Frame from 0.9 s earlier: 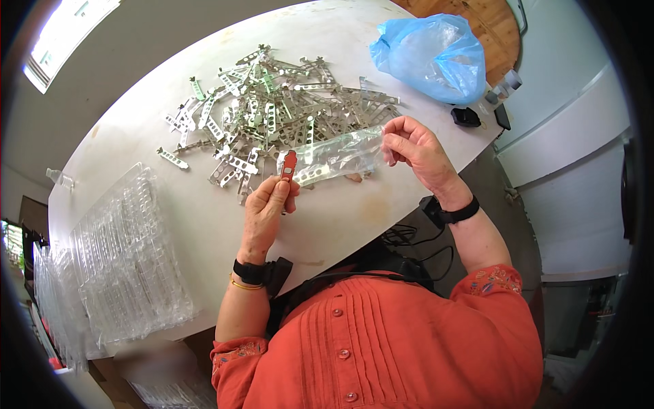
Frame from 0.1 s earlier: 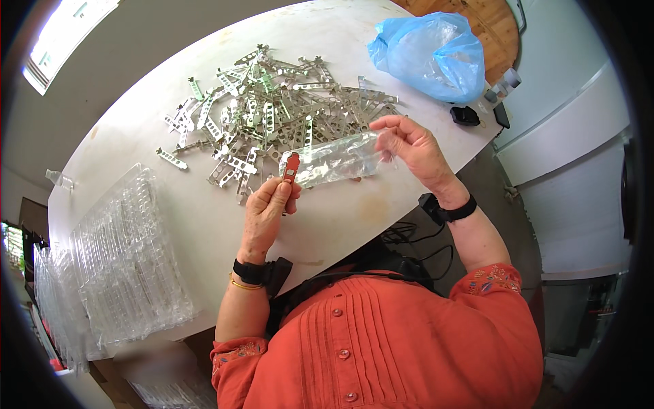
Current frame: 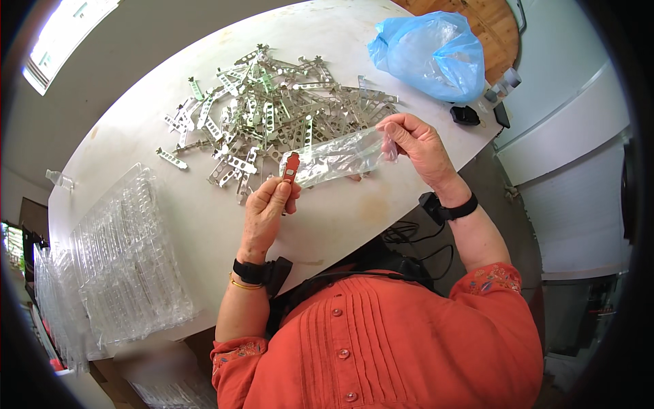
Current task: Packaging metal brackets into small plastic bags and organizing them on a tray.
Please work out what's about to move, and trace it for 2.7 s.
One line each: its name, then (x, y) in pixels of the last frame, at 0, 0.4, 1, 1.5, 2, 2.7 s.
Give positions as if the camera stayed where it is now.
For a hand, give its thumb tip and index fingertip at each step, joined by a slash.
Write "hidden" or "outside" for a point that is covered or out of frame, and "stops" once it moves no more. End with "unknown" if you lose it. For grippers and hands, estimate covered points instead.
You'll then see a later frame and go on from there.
flat perforated metal bracket: (289, 174) (289, 173) (296, 178) (333, 209) (320, 190) (330, 192)
small clear plastic bag: (339, 156) (339, 156) (342, 159) (361, 167) (382, 131) (368, 127)
left hand: (286, 183)/(297, 189) (285, 183)/(296, 188) (292, 188)/(301, 193) (325, 216)/(327, 221) (312, 200)/(324, 195) (323, 202)/(327, 212)
right hand: (390, 129)/(380, 130) (399, 125)/(380, 128) (403, 135)/(398, 126) (353, 193)/(347, 179) (396, 118)/(391, 118) (391, 104)/(388, 103)

